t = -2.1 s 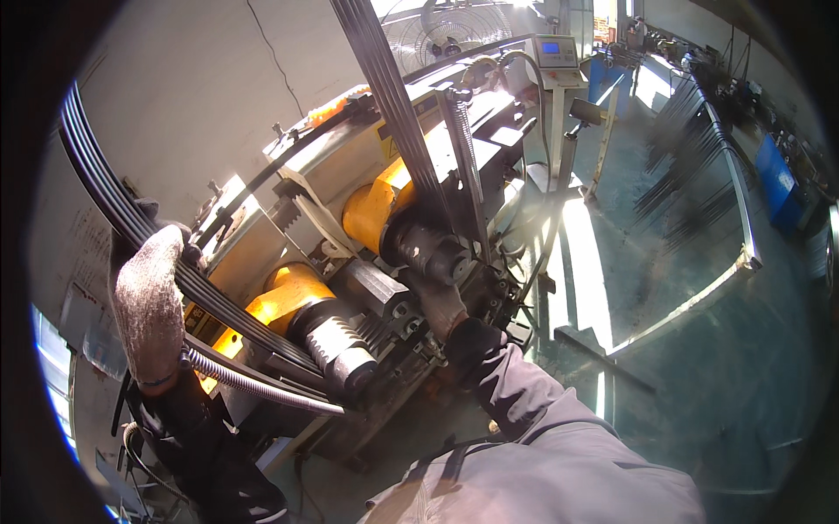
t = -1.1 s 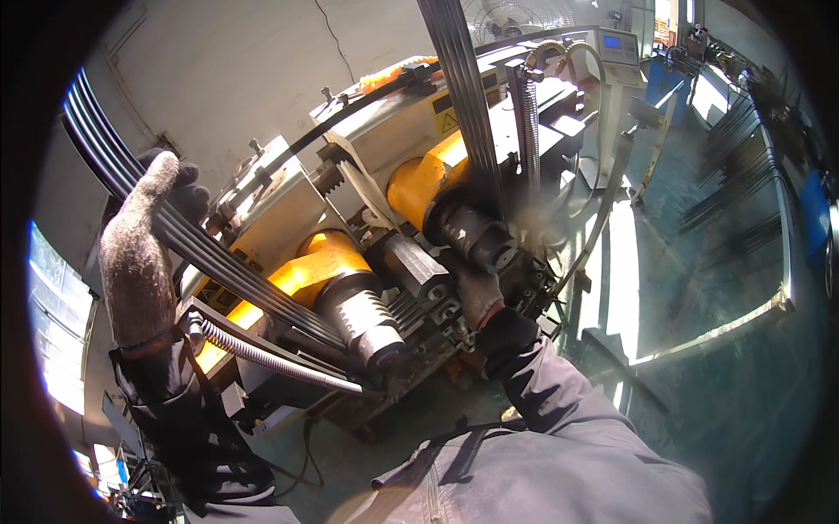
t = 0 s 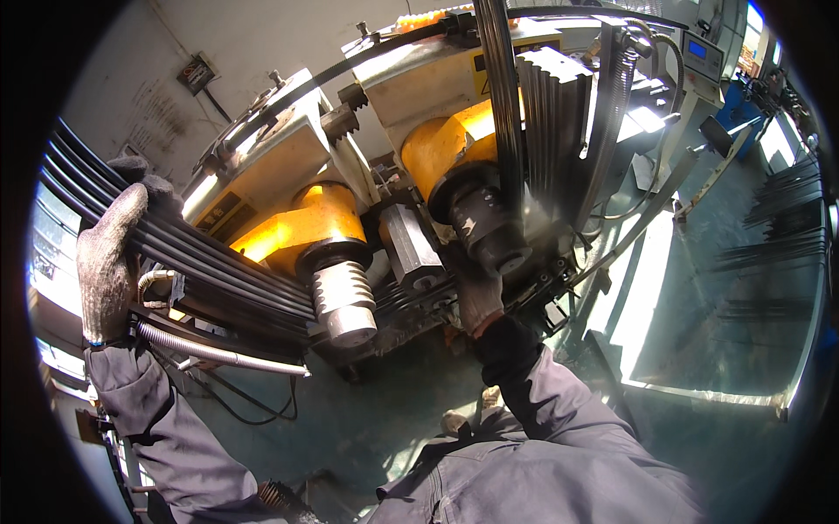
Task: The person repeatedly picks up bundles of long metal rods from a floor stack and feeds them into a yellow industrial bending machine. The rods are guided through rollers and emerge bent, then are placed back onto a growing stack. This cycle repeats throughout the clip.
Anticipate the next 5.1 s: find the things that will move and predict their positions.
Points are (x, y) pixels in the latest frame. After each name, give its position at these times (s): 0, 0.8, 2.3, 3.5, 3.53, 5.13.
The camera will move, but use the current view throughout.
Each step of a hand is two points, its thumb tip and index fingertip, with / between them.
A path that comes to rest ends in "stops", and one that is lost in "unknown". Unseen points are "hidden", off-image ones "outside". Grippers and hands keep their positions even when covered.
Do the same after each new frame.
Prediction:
bundle of dark metal rods: (414, 304) (474, 415) hidden hidden hidden hidden
left hand: (132, 193)/(150, 187) (156, 415)/(157, 383) outside outside outside outside
right hand: (444, 263)/(449, 246) (539, 343)/(534, 335) (580, 454)/(581, 442) outside/(292, 515) outside/(296, 516) (430, 497)/(431, 493)

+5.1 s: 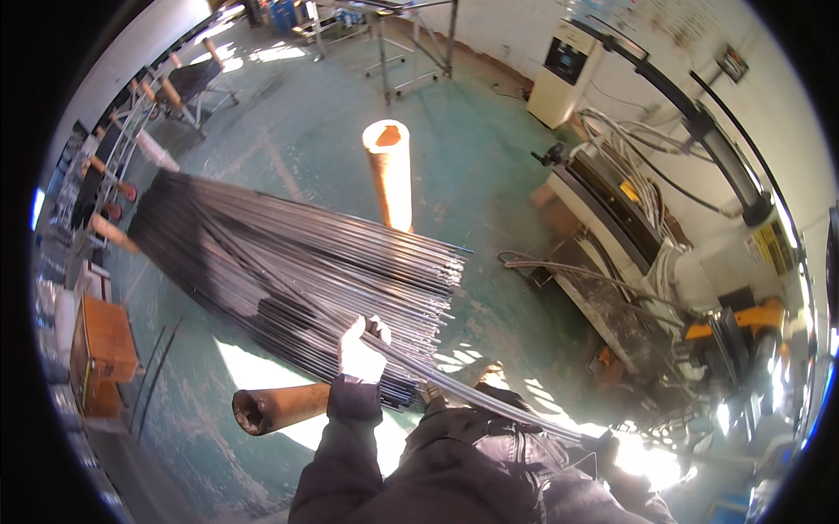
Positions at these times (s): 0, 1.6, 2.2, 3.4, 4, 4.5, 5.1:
bundle of dark metal rods: (351, 333) (731, 364) (730, 374) (729, 355) (724, 342) (717, 359) (679, 391)
left hand: (357, 315)/(368, 317) (694, 267)/(686, 273) (690, 231)/(687, 236) (691, 254)/(692, 255) (571, 120)/(572, 120) (567, 111)/(562, 115) (609, 246)/(619, 249)
right hand: (596, 446)/(603, 444) (731, 391)/(737, 385) (721, 389)/(720, 388) (704, 424)/(696, 422) (626, 440)/(619, 442) (632, 423)/(622, 430) (641, 439)/(636, 441)

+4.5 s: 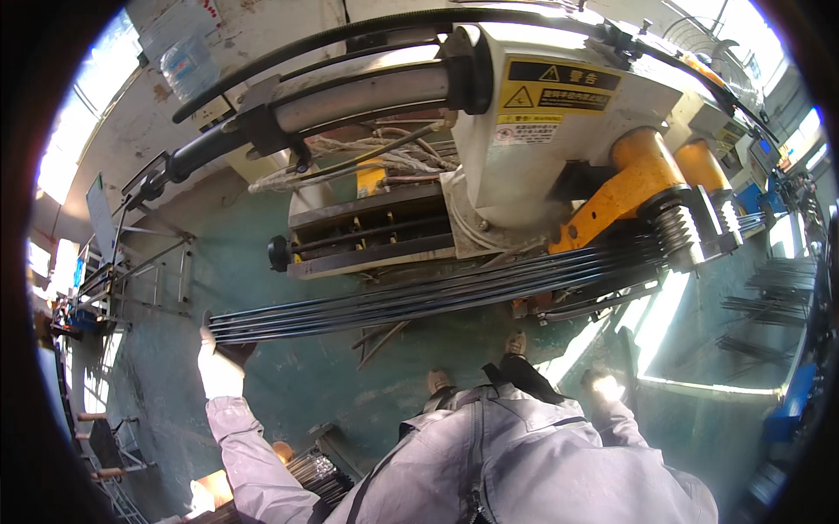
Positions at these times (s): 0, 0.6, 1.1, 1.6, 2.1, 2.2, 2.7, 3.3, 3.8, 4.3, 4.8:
bundle of dark metal rods: (610, 261) (603, 301) (603, 266) (652, 249) (667, 241) (663, 236) (707, 244) (708, 250) stops
left hand: (200, 327)/(210, 311) (369, 338)/(380, 325) (400, 303)/(421, 292) (397, 325)/(428, 317) (343, 293)/(371, 279) (286, 289)/(269, 254) (675, 27)/outside (749, 100)/(740, 82) (745, 82)/(732, 88) (738, 94)/(735, 81) (739, 94)/(735, 81)
right hand: (585, 373)/(584, 382) (616, 344)/(614, 346) (612, 322)/(605, 331) (690, 261)/(678, 254) (683, 238)/(668, 239) (661, 236)/(654, 239) (684, 225)/(684, 214) (693, 222)/(687, 213) (691, 221)/(682, 211) stops

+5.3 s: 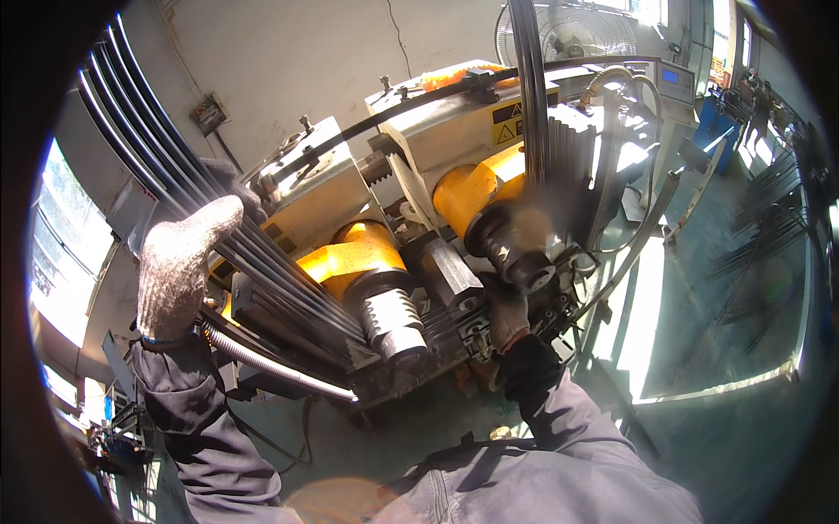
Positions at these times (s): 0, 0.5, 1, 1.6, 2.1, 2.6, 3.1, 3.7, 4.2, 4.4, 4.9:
bundle of dark metal rods: (446, 327) (445, 326) (449, 325) (571, 473) (803, 385) hidden hidden hidden hidden hidden hidden
left hand: (224, 199)/(237, 195) (207, 213)/(214, 212) (212, 204)/(222, 203) (228, 512)/(215, 474) (561, 490)/(557, 474) (615, 486)/(613, 474) outside unknown
right hand: (484, 288)/(475, 278) (482, 292)/(473, 282) (478, 290)/(472, 282) (627, 375)/(621, 377) (811, 363)/(815, 361) (717, 365)/(721, 355) (585, 465)/(584, 456) outside outside outside outside

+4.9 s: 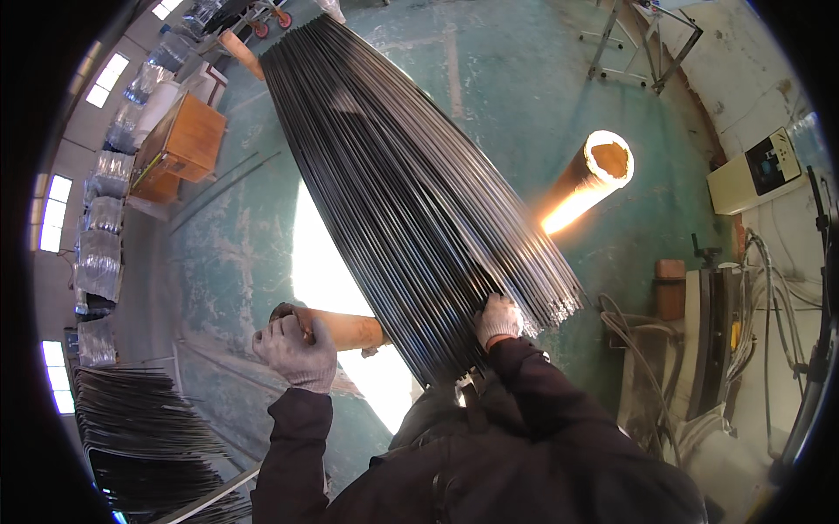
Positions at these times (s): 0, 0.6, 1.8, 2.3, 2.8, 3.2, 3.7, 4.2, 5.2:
bundle of dark metal rods: (419, 203) (410, 202) (484, 400) outside outside outside outside outside outside
left hand: (311, 317)/(300, 328) (308, 316)/(301, 321) (491, 369)/(495, 374) (677, 504)/(676, 503) (754, 420)/(747, 425) (734, 411)/(721, 418) (742, 426)/(737, 433) (723, 469)/(718, 468) (744, 395)/(742, 401)
right hand: (478, 314)/(492, 303) (483, 318)/(495, 310) outside outside outside outside outside outside outside

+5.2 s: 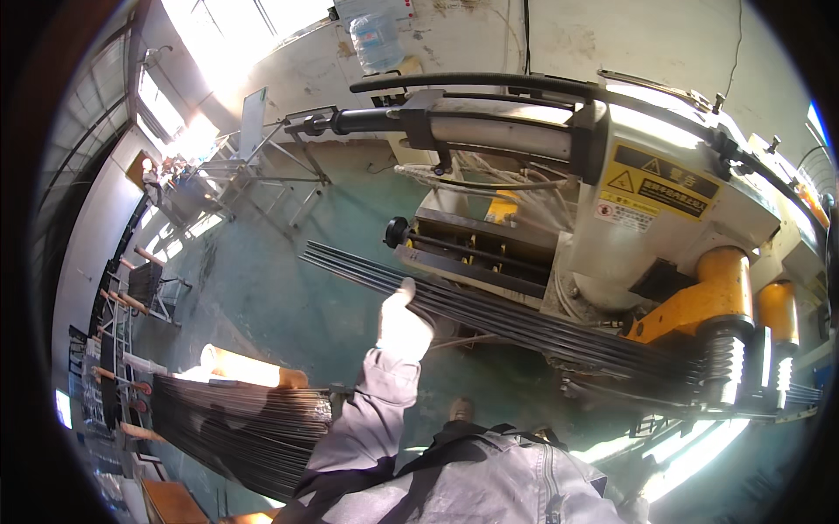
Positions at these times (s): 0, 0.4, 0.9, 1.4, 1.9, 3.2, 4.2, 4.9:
bundle of dark metal rods: (642, 359) (633, 358) (672, 380) (647, 405) (651, 383) (732, 381) (733, 393) (728, 389)
left hand: (407, 281)/(426, 278) (306, 246)/(318, 243) (296, 244)/(317, 246) (457, 345)/(474, 339) (473, 332)/(490, 326) (493, 149)/(498, 132) (826, 217)/(818, 212) (801, 200)/(811, 197)
right hand: (663, 451)/(665, 446) (576, 492)/(578, 488) (579, 462)/(579, 468) (618, 447)/(618, 451) (630, 448)/(629, 449) (745, 371)/(743, 362) (738, 370)/(749, 350) (734, 372)/(744, 350)

